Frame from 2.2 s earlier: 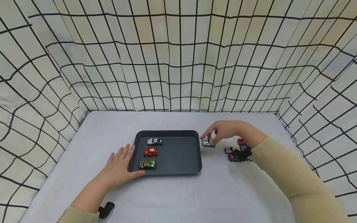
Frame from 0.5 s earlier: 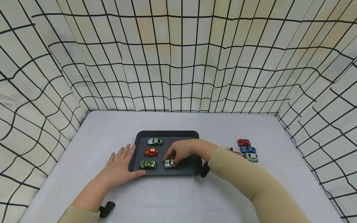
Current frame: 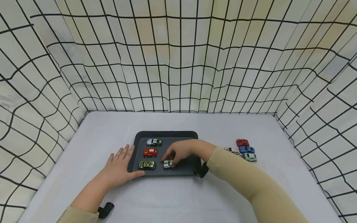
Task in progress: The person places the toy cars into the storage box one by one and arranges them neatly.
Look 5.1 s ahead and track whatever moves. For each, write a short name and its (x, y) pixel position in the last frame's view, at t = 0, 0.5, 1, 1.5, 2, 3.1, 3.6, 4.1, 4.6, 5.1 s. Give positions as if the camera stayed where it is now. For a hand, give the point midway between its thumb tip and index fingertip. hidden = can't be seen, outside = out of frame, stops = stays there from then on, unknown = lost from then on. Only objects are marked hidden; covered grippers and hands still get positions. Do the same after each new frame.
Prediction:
white and pink toy car: (231, 150) (231, 150) (231, 150) (231, 150) (231, 150) (231, 150) (232, 149) (231, 149) (229, 146) (222, 143)
right hand: (160, 164) (160, 163) (161, 159) (173, 152) (196, 149) (222, 148) (223, 149) (223, 149) (219, 145) (211, 142)

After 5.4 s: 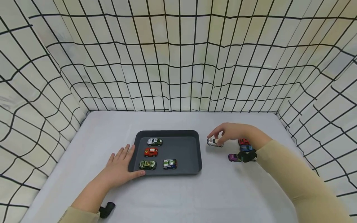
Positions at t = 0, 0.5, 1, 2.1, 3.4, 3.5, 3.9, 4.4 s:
white and pink toy car: (215, 142) (197, 143) (182, 146) (170, 152) stops
right hand: (205, 141) (188, 142) (172, 145) (160, 151) (167, 146) (170, 145) (186, 146) (211, 151)

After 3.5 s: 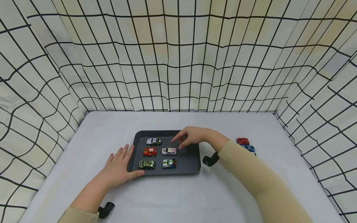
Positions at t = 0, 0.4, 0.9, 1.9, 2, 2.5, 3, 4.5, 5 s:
purple and lime toy car: (234, 157) (234, 157) (234, 157) (235, 156) (235, 156) (233, 156) (228, 152) (179, 139) (174, 142)
right hand: (169, 145) (185, 146) (209, 150) (225, 156) (225, 156) (224, 156) (218, 151) (170, 139) (165, 141)

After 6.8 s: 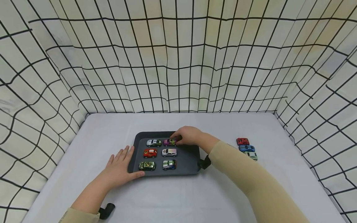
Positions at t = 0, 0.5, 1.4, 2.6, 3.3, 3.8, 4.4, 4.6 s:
dark red toy car: (243, 142) (243, 142) (243, 142) (243, 142) (241, 141) (239, 139) (227, 139) (221, 141)
right hand: (166, 141) (174, 139) (209, 138) (233, 140) (232, 140) (230, 137) (218, 138) (212, 139)

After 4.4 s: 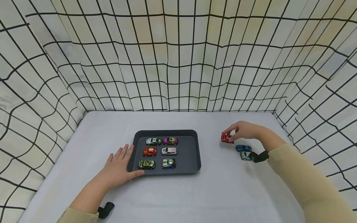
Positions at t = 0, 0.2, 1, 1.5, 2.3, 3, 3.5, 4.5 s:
dark red toy car: (227, 138) (221, 140) (191, 154) (188, 159) stops
right hand: (218, 137) (212, 138) (181, 152) (178, 158) (179, 160) (184, 155) (198, 150) (235, 145)

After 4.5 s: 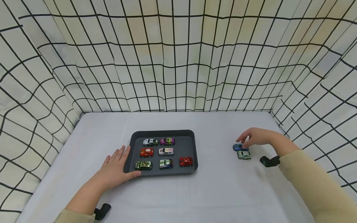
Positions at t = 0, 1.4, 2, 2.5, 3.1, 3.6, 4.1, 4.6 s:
blue toy car: (240, 147) (239, 146) (236, 144) (229, 141) (209, 139) (190, 143) (185, 148) (185, 150)
right hand: (232, 145) (230, 145) (228, 143) (221, 140) (201, 138) (182, 142) (176, 147) (176, 149)

